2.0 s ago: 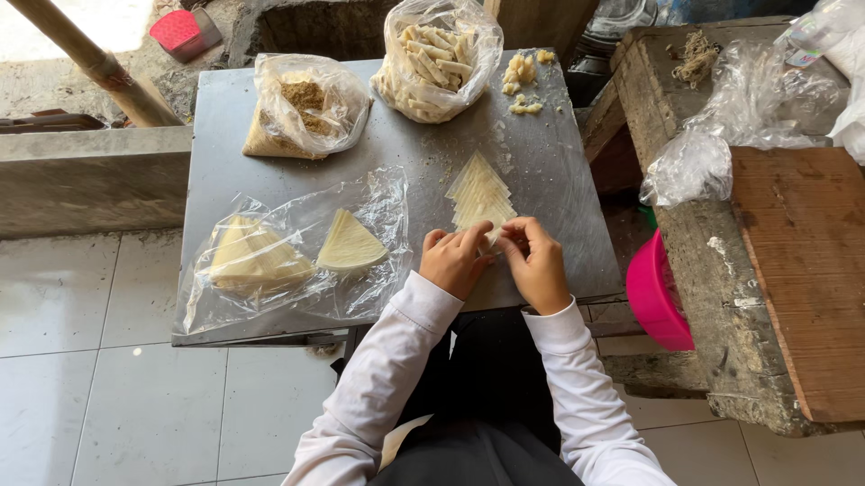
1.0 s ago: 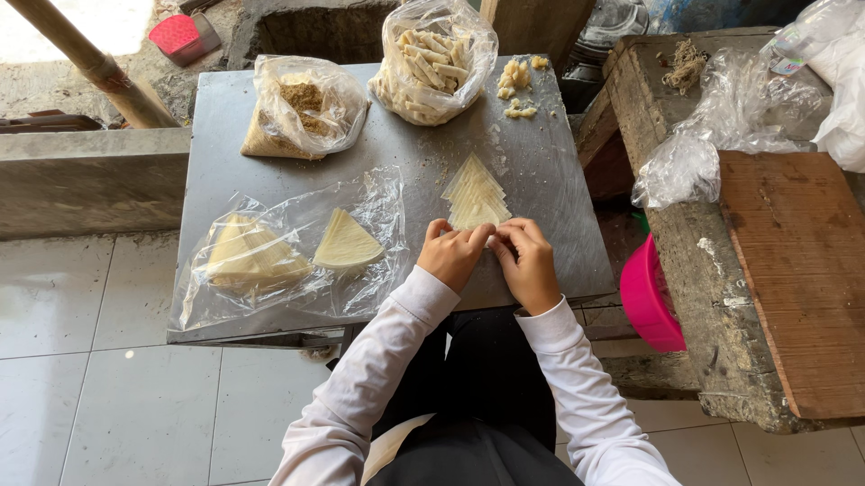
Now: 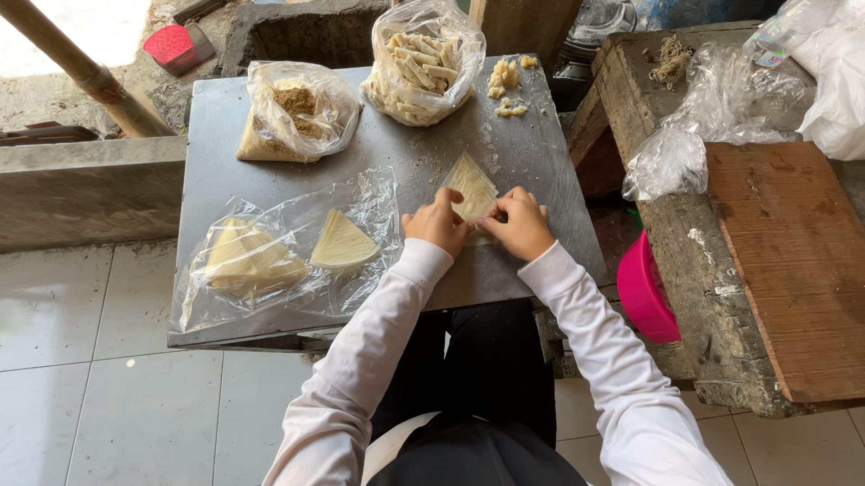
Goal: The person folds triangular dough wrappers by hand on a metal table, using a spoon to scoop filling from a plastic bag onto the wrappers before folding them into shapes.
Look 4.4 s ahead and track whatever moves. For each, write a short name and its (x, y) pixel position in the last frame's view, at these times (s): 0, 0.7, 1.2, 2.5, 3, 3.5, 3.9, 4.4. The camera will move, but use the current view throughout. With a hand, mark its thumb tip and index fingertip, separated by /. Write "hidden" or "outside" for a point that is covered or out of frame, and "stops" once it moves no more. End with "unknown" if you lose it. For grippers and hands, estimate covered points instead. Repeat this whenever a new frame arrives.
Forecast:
clear plastic spoon: hidden hidden hidden hidden (304, 113) (305, 101) (341, 105) (339, 107)
triangular dough wrapper: (473, 204) (477, 212) (462, 185) (479, 62) hidden hidden hidden hidden
left hand: (468, 224)/(457, 201) (467, 226)/(468, 202) (464, 197)/(437, 161) (461, 241)/(439, 186) (462, 237)/(454, 228) (464, 219)/(455, 205) stops
right hand: (479, 224)/(492, 219) (484, 223)/(488, 215) (462, 178)/(480, 168) (447, 37)/(455, 37) (303, 106)/(303, 103) (308, 86)/(313, 90) (360, 82)/(353, 93) (362, 88)/(354, 97)

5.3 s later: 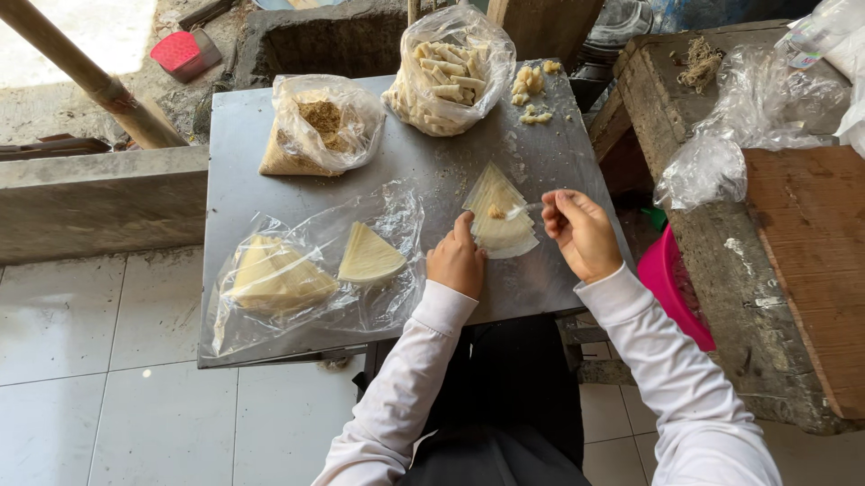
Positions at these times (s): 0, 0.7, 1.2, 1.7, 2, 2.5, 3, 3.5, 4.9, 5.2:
clear plastic spoon: (519, 208) (523, 229) (463, 146) (343, 153) (348, 159) stops
triangular dough wrapper: (504, 229) (504, 229) (504, 229) (504, 229) (504, 229) (507, 228) (505, 221) (501, 225) (499, 216) (496, 212)
left hand: (480, 254)/(466, 214) (470, 250)/(470, 214) (477, 244)/(475, 213) (484, 250)/(476, 214) (487, 246)/(482, 215) (493, 250)/(500, 214) (497, 243)/(508, 212) (485, 253)/(510, 228) (499, 238)/(497, 213) (494, 228)/(485, 209)
right hand: (562, 194)/(549, 198) (558, 220)/(549, 222) (517, 136)/(493, 137) (343, 141)/(359, 86) (510, 186)/(509, 175) (529, 234)/(533, 231) (515, 241)/(511, 231) (512, 248)/(508, 239) (509, 240)/(512, 230) (507, 225)/(512, 223)

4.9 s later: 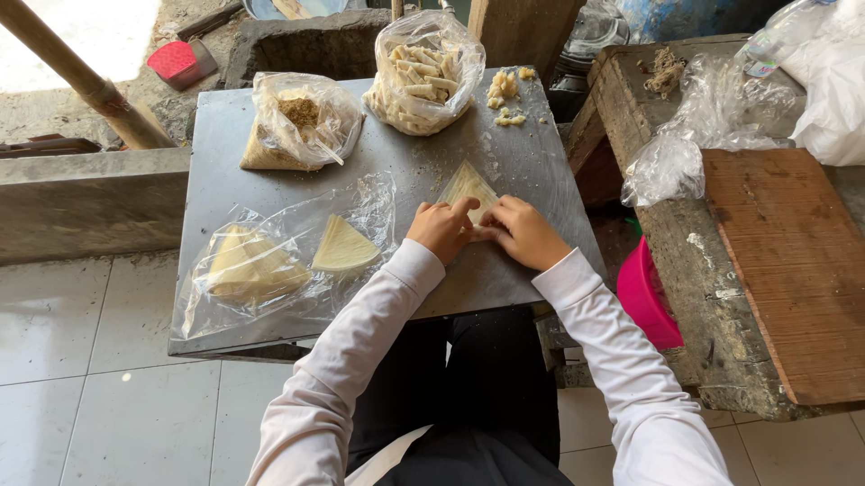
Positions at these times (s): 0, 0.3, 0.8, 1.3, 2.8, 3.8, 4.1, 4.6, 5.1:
clear plastic spoon: (326, 151) (326, 151) (326, 151) (326, 151) (326, 151) (326, 151) (310, 125) (310, 118) (335, 123)
triangular dough wrapper: (477, 209) (476, 207) (476, 208) (475, 206) (483, 157) hidden hidden hidden hidden
left hand: (477, 231)/(475, 205) (472, 222)/(464, 203) (481, 227)/(475, 203) (467, 216)/(464, 188) (474, 244)/(448, 159) (476, 243)/(460, 178) stops
right hand: (485, 231)/(488, 222) (485, 219)/(491, 217) (482, 224)/(488, 218) (485, 219)/(492, 212) (470, 164)/(477, 158) (349, 182)/(335, 142) (314, 130)/(313, 121) (322, 104)/(323, 110) (358, 110)/(346, 116)

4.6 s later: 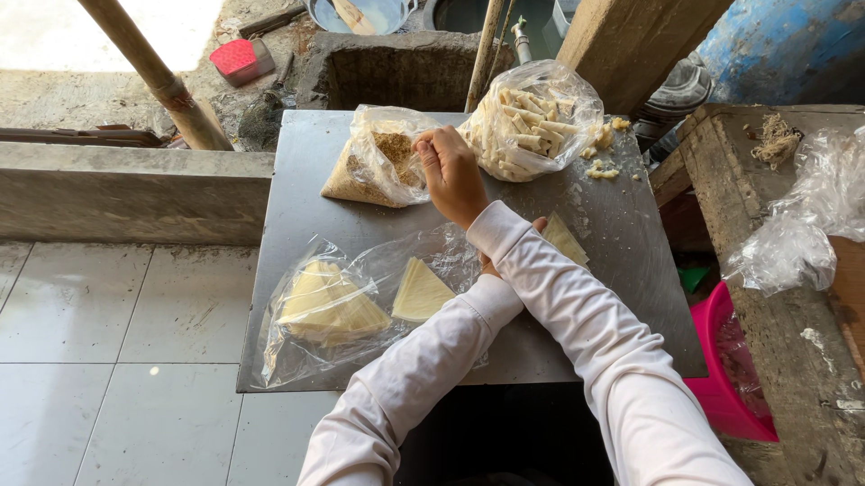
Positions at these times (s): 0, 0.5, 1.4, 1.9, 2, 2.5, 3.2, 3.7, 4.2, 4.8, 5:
clear plastic spoon: (409, 157) (419, 155) (435, 145) (597, 232) (596, 254) (586, 272) (616, 243) (418, 165) hidden hidden hidden
triangular dough wrapper: (565, 244) (565, 244) (565, 244) (565, 244) (565, 244) (565, 244) (565, 244) (565, 244) (565, 244) (579, 266) (575, 265)
left hand: (550, 299)/(538, 229) (543, 301)/(538, 232) (545, 295)/(538, 224) (525, 291)/(537, 211) (526, 290)/(540, 210) (533, 290)/(553, 212) (546, 285)/(551, 210) (539, 279)/(545, 221) (550, 287)/(552, 212) stops
right hand: (423, 142)/(420, 148) (443, 144)/(429, 148) (487, 139)/(467, 136) (659, 228)/(638, 225) (653, 247)/(633, 246) (633, 262)/(611, 267) (673, 242)/(652, 237) (414, 170)/(416, 139) (597, 271)/(605, 266) (579, 279)/(582, 275) (576, 281)/(576, 273)

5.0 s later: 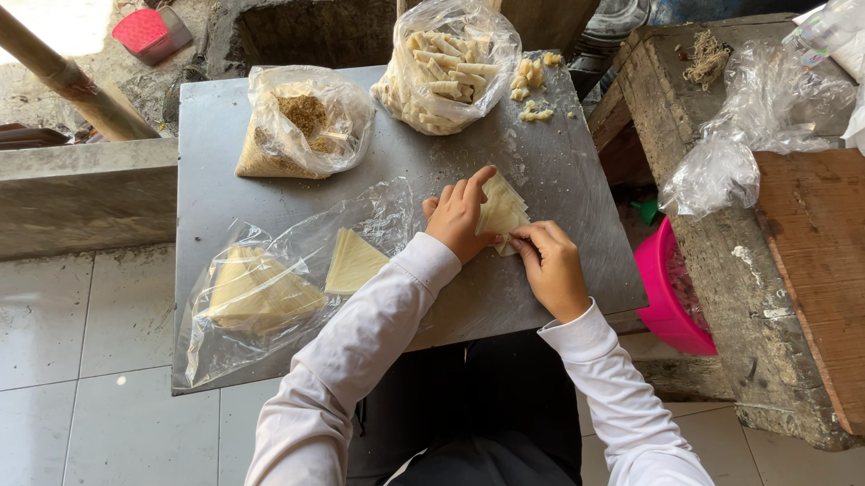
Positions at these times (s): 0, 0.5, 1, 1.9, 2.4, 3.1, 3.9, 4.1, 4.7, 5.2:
triangular dough wrapper: (501, 224) (506, 229) (512, 220) (506, 211) (504, 215) (502, 217) (485, 190) (516, 165) (491, 189) (494, 194)
left hand: (498, 245)/(490, 168) (494, 262)/(514, 201) (494, 235)/(505, 203) (491, 227)/(492, 204) (489, 226)/(494, 205) (489, 219)/(482, 203) (484, 198)/(468, 172) (482, 221)/(468, 171) stops
right hand: (515, 239)/(515, 231) (516, 251)/(509, 238) (514, 239)/(514, 233) (509, 223)/(516, 219) (510, 226)/(513, 219) (504, 215)/(512, 207) (479, 174)/(502, 165) (497, 159)/(505, 159) (486, 196)/(480, 184) (484, 203)/(481, 190)

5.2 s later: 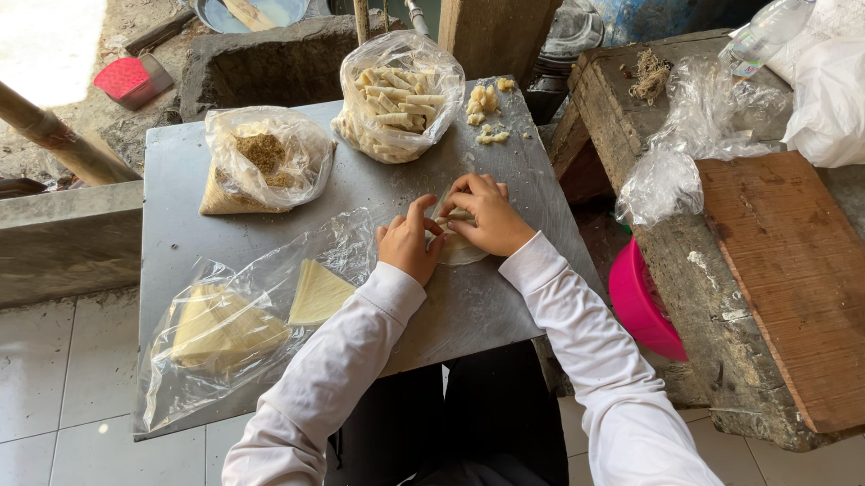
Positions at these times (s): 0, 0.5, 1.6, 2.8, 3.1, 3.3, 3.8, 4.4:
triangular dough wrapper: (445, 221) (462, 189) (479, 155) hidden hidden hidden hidden hidden
left hand: (444, 239)/(432, 198) (444, 238)/(434, 200) (436, 227)/(424, 196) (446, 260)/(441, 226) (447, 258)/(448, 216) (447, 257)/(441, 217) (447, 253)/(440, 220) (457, 245)/(451, 235)
right hand: (448, 227)/(445, 215) (460, 196)/(460, 184) (485, 163)/(488, 156) (476, 252)/(473, 237) (479, 234)/(475, 225) (476, 243)/(473, 234) (438, 221)/(437, 201) (291, 157)/(286, 159)

